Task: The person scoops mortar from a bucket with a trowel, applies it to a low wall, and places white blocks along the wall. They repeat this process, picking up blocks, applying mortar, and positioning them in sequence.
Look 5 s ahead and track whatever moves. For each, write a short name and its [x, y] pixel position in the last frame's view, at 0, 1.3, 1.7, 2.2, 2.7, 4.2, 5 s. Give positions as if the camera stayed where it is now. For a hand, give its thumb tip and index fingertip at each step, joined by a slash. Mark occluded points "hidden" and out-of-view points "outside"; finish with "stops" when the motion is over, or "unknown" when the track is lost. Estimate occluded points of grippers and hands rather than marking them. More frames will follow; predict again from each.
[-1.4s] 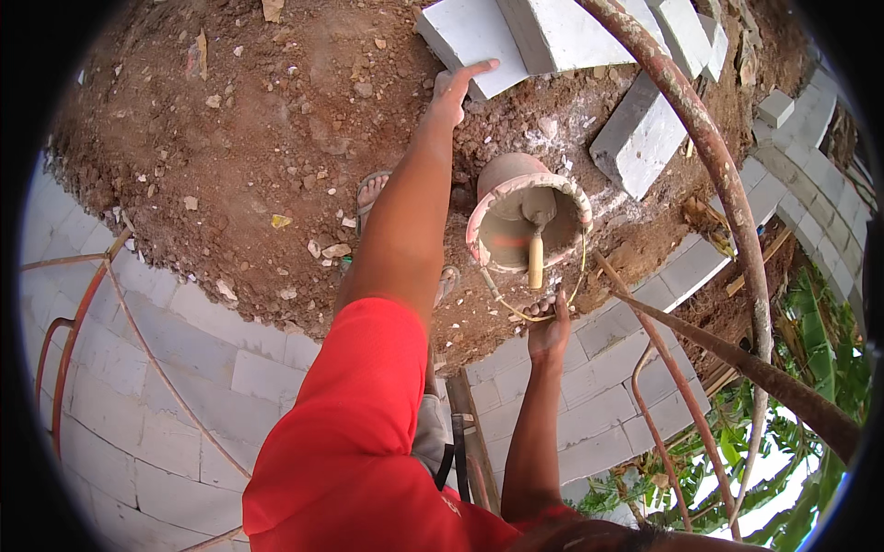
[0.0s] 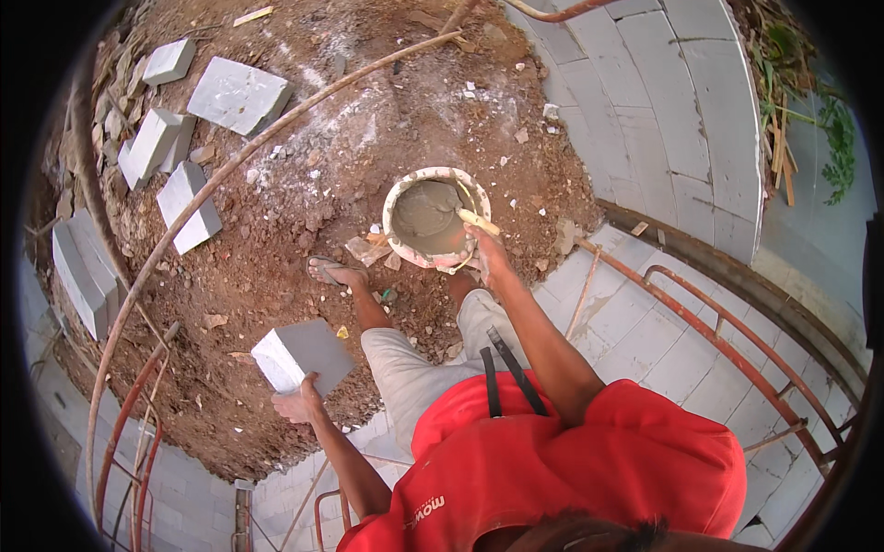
white concrete block: [303, 359] [515, 126] [529, 127] [538, 125] [534, 128] [533, 121] [533, 121]
pink mortar bucket: [435, 218] [525, 203] [523, 203] [527, 204] [527, 204] [521, 190] [522, 187]
wooden-handled trowel: [459, 211] [459, 211] [459, 211] [459, 211] [459, 211] [460, 201] [481, 218]
left hand: [313, 377]/[281, 395] [517, 132]/[533, 104] [521, 136]/[547, 104] [530, 136]/[563, 122] [547, 160]/[559, 161] [532, 179]/[540, 179] [520, 160]/[521, 157]
right hand: [469, 222]/[468, 232] [547, 223]/[537, 223] [554, 205]/[545, 204] [561, 205]/[552, 202] [525, 230]/[529, 236] [489, 213]/[492, 212] [512, 235]/[507, 234]

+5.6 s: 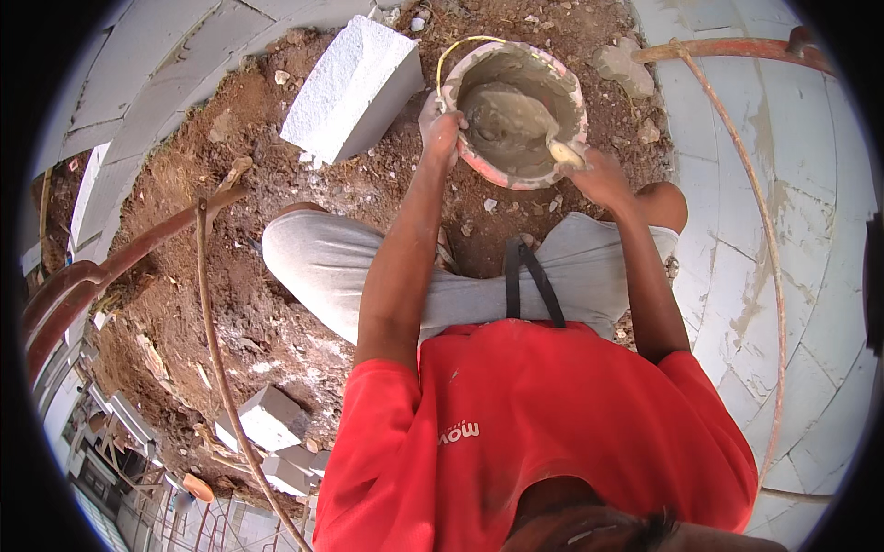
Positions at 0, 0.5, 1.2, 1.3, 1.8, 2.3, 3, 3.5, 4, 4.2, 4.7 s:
pink mortar bucket: [512, 115] [533, 141] [535, 146] [538, 149] [541, 150] [550, 156] [549, 155] [552, 158] [554, 159] [556, 162] [562, 159]
wooden-handled trowel: [544, 138] [536, 175] [546, 158] [544, 177] [543, 186] [535, 192] [554, 166] [556, 175] [555, 175] [553, 184] [560, 184]
left hand: [465, 115]/[459, 92] [485, 125]/[491, 102] [488, 129]/[496, 109] [493, 131]/[501, 112] [501, 130]/[517, 105] [514, 132]/[528, 106] [505, 138]/[521, 104] [516, 140]/[527, 121] [518, 135]/[530, 116] [521, 134]/[535, 111] [525, 137]/[542, 109]
right hand: [554, 166]/[567, 155] [542, 200]/[555, 195] [548, 189]/[560, 180] [552, 194]/[566, 184] [552, 208]/[561, 199] [535, 209]/[539, 212] [546, 205]/[552, 194] [548, 205]/[557, 193] [543, 205]/[550, 194] [546, 203]/[550, 189] [556, 205]/[562, 188]

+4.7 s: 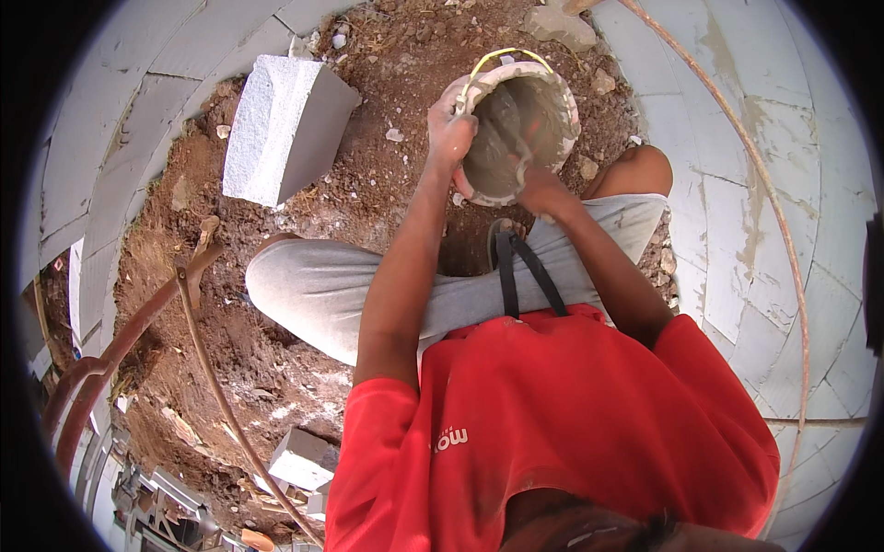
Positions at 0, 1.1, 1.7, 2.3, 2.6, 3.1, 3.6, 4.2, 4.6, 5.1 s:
pink mortar bucket: [511, 132] [507, 129] [509, 139] [514, 136] [518, 130] [484, 114] stops
wooden-handled trowel: [522, 159] [511, 144] [524, 154] [526, 179] [544, 152] [495, 154] [462, 98] [294, 73] [374, 38] [372, 68]
left hand: [469, 122]/[480, 88] [462, 119]/[466, 95] [469, 125]/[477, 94] [474, 121]/[486, 89] [481, 112]/[489, 82] [421, 105]/[425, 88] [372, 134]/[372, 134] [308, 149]/[256, 179] [310, 145]/[257, 168] [305, 139]/[256, 168]
right hand: [524, 181]/[527, 162] [509, 190]/[514, 175] [519, 189]/[522, 168] [531, 193]/[540, 194] [555, 183]/[557, 173] [521, 184]/[508, 175] [524, 123]/[502, 100] [384, 46]/[354, 22] [424, 54]/[419, 33] [425, 76]/[440, 80]

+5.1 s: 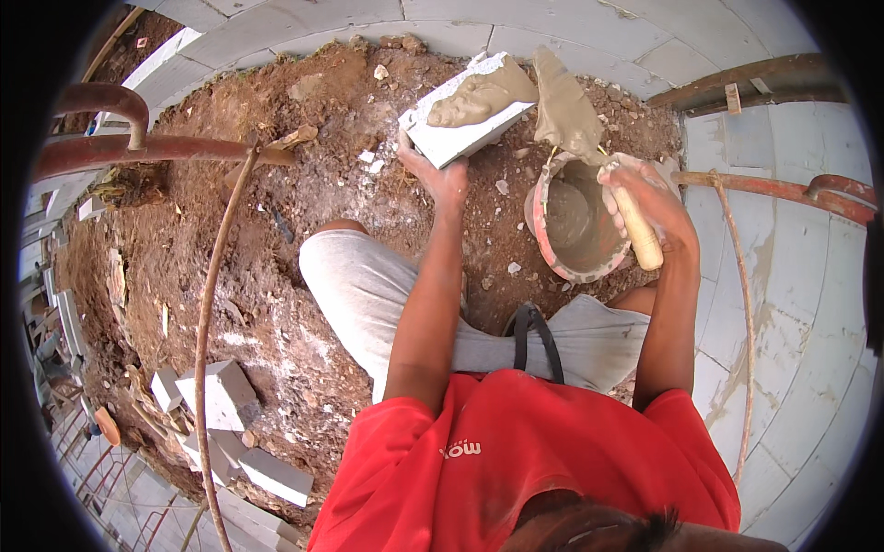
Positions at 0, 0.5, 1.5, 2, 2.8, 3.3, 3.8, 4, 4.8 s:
white concrete block: [468, 113] [472, 108] [459, 118] [462, 114] [471, 108] [466, 110] [500, 108] [558, 111] hidden
wooden-handled trowel: [591, 145] [499, 183] [576, 246] [611, 210] [585, 134] [615, 236] [593, 251] stops
left hand: [460, 138]/[404, 125] [464, 139]/[401, 130] [452, 163]/[397, 129] [458, 159]/[394, 129] [458, 147]/[405, 122] [467, 155]/[415, 115] [503, 143]/[439, 101] [535, 185]/[460, 104] unknown
right hand: [605, 174]/[605, 182] [525, 213]/[530, 182] [589, 268]/[590, 269] [635, 252]/[629, 238] [590, 175]/[601, 161] [620, 265]/[628, 257] [628, 303]/[637, 295] [647, 347]/[650, 340] [779, 265]/[748, 250]

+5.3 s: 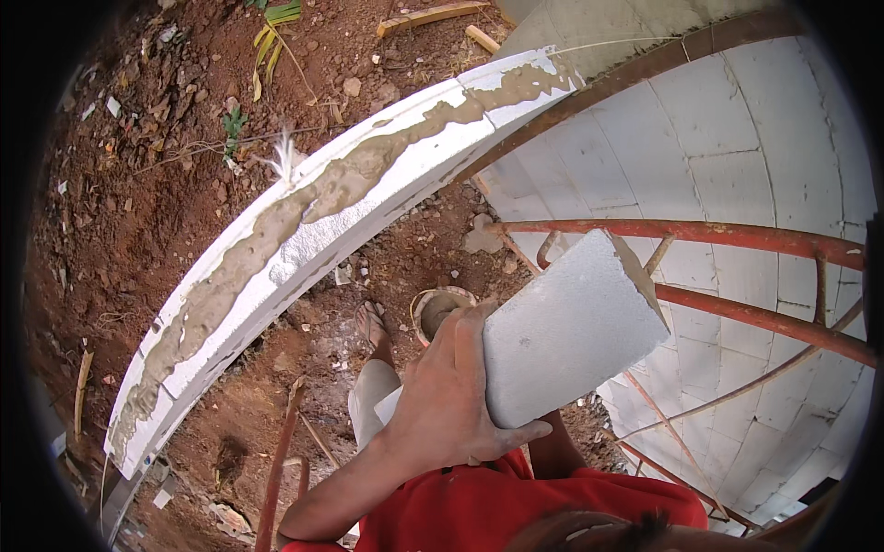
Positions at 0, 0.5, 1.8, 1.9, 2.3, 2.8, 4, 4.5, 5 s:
white concrete block: [559, 338] [731, 138] [527, 39] [531, 49] [555, 45] [547, 58] [535, 61] [542, 57] [549, 56]
left hand: [540, 417]/[493, 302] [734, 254]/[636, 66] [576, 18]/outside [580, 30]/outside [630, 45]/outside [627, 62]/[556, 5] [446, 175]/[402, 60] [467, 169]/[413, 49] [464, 151]/[427, 46]
right hand: [556, 339]/[542, 332] [635, 275]/[612, 254] [606, 203]/[598, 192] [595, 214]/[588, 204] [583, 225]/[576, 218] [587, 214]/[579, 206] [629, 21]/[628, 9] [636, 25]/[637, 12] [630, 45]/[626, 29]

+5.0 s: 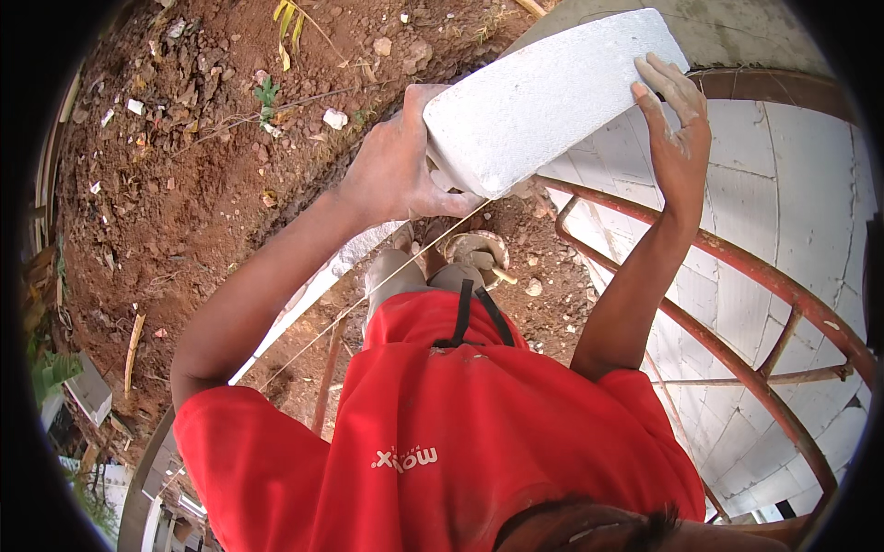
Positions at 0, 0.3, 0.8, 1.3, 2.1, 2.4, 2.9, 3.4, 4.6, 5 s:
white concrete block: [550, 102] [550, 98] [551, 96] [551, 96] [551, 96] [545, 100] [527, 102] [529, 109] [516, 122] [511, 116]
thin guide string: [414, 257] [414, 257] [414, 257] [455, 235] [385, 253] [385, 253] [385, 253] [385, 253] [385, 253] hidden
left hand: [470, 193]/[439, 90] [469, 193]/[435, 88] [386, 273]/[387, 228] [406, 262]/[408, 263] [440, 186]/[397, 99] [490, 150]/[472, 63] [483, 150]/[477, 56] [491, 148]/[486, 56] [464, 130]/[455, 68] unknown
right hand: [636, 87]/[638, 63] [646, 84]/[646, 64] [689, 101]/[703, 84] [687, 92]/[689, 78] [675, 102]/[689, 86] [666, 98]/[672, 83] [672, 67]/[672, 62] [677, 71]/[679, 67] [686, 53]/[689, 48] [681, 34]/[699, 40]

